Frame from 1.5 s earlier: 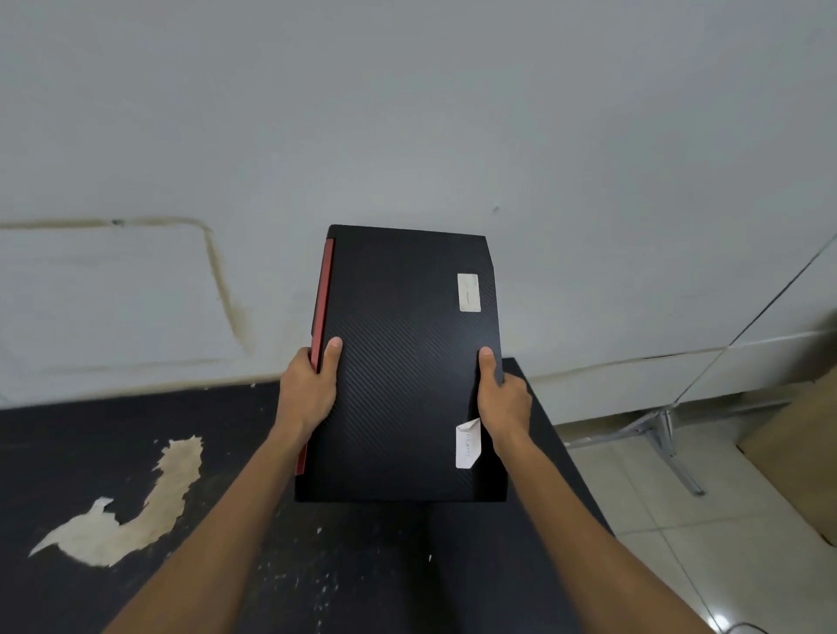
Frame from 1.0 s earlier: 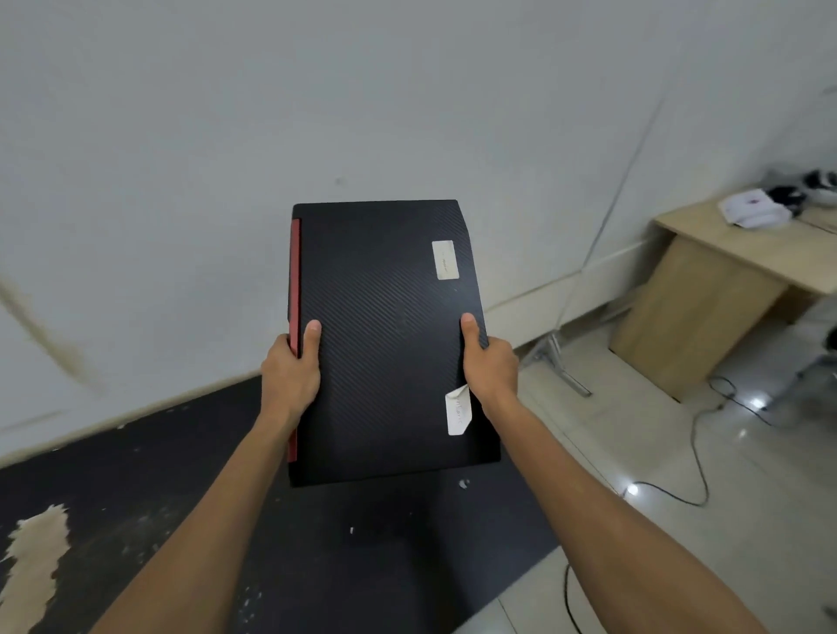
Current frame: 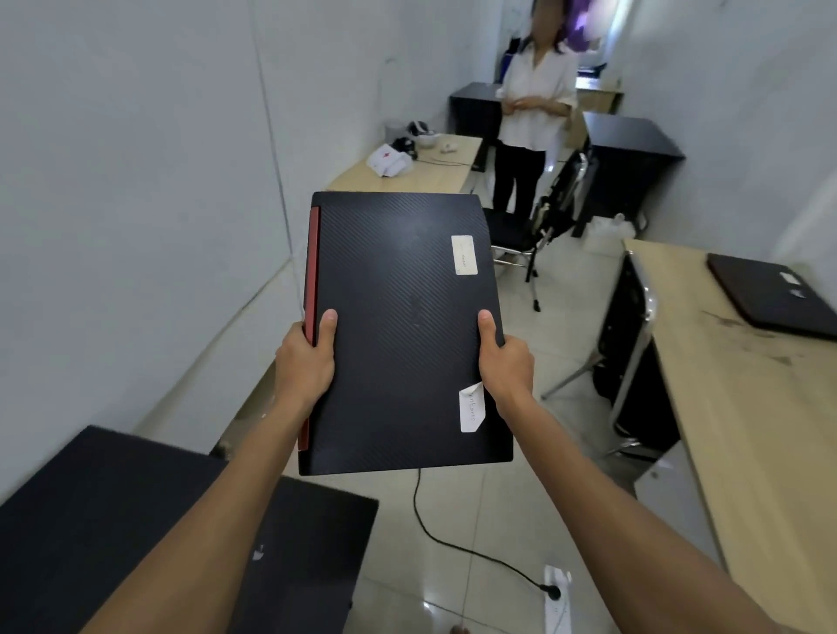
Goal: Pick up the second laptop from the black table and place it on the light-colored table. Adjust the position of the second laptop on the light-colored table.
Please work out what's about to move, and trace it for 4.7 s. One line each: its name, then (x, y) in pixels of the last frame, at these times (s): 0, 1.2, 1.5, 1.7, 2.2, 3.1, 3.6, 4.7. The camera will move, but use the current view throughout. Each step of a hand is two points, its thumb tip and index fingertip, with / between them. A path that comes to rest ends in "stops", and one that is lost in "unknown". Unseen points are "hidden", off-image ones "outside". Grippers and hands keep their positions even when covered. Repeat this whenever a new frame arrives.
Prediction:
black laptop with red hinge and two white stickers: (402, 323) (602, 271) (656, 281) (713, 287) (793, 315) outside outside outside
left hand: (330, 311)/(327, 334) (562, 242)/(550, 264) (617, 250)/(604, 269) (674, 255)/(660, 272) (762, 274)/(740, 291) outside/(816, 400) outside/(822, 429) outside/(829, 420)
right hand: (485, 311)/(478, 359) (671, 286)/(646, 323) (724, 302)/(694, 333) (781, 316)/(750, 341) outside/(815, 372) outside outside outside

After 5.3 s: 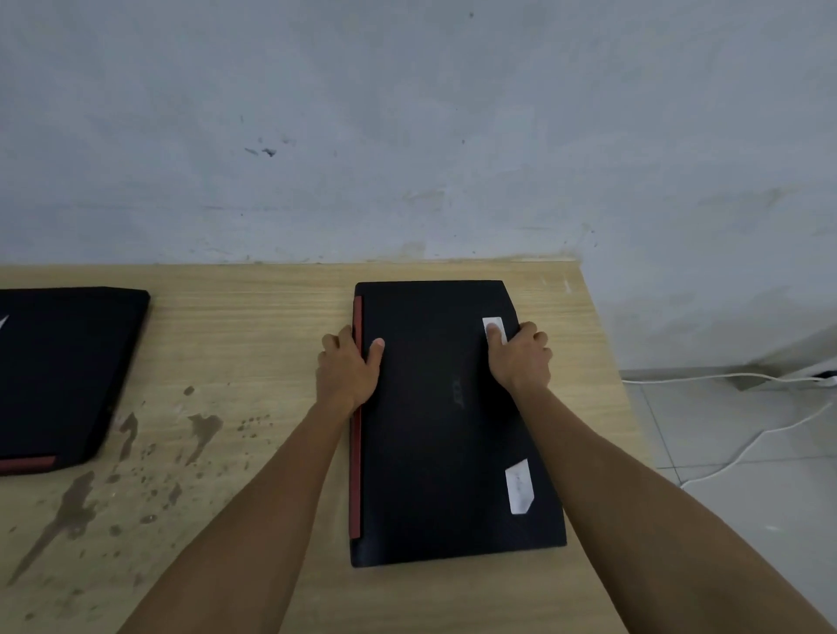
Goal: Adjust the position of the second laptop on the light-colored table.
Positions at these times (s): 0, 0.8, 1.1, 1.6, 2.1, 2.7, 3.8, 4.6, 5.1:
black laptop with red hinge and two white stickers: (445, 405) (448, 405) (450, 406) (451, 404) (465, 403) (465, 400) (447, 387) (452, 364) (452, 361)
left hand: (379, 339)/(349, 330) (364, 370)/(336, 379) (366, 341)/(325, 326) (402, 311)/(381, 287) (379, 364)/(338, 359) (430, 330)/(424, 297) (344, 417)/(304, 388) (354, 380)/(317, 352) (355, 373)/(317, 344)
right hand: (496, 324)/(523, 332) (454, 305)/(486, 300) (468, 314)/(501, 310) (469, 321)/(499, 322) (432, 325)/(450, 305) (488, 339)/(505, 319) (534, 394)/(560, 372) (536, 373)/(574, 359) (536, 371)/(574, 357)

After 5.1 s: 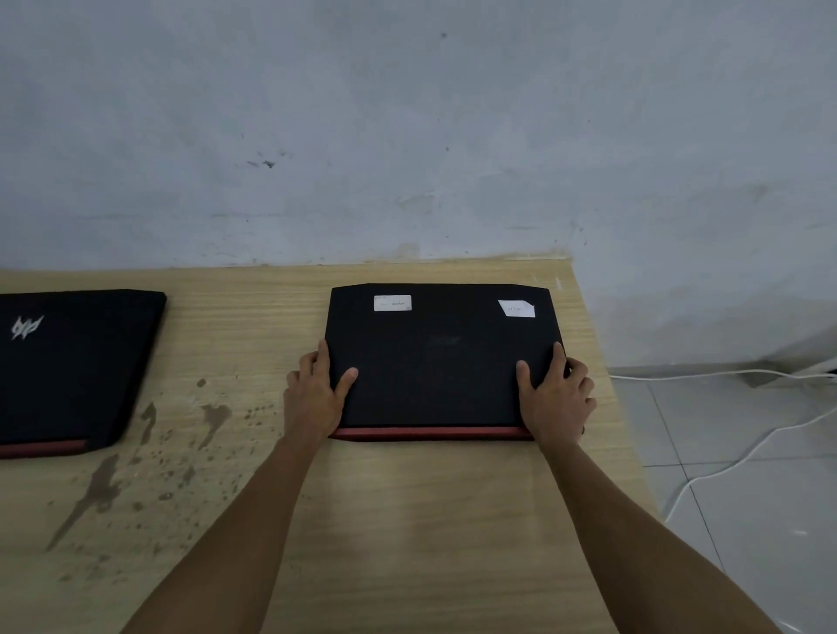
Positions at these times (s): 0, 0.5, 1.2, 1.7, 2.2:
left hand: (351, 367)/(317, 341) (359, 411)/(316, 367) (338, 435)/(321, 384) (334, 442)/(317, 387) (341, 445)/(317, 390)
right hand: (523, 365)/(560, 352) (526, 378)/(562, 359) (533, 421)/(566, 394) stops

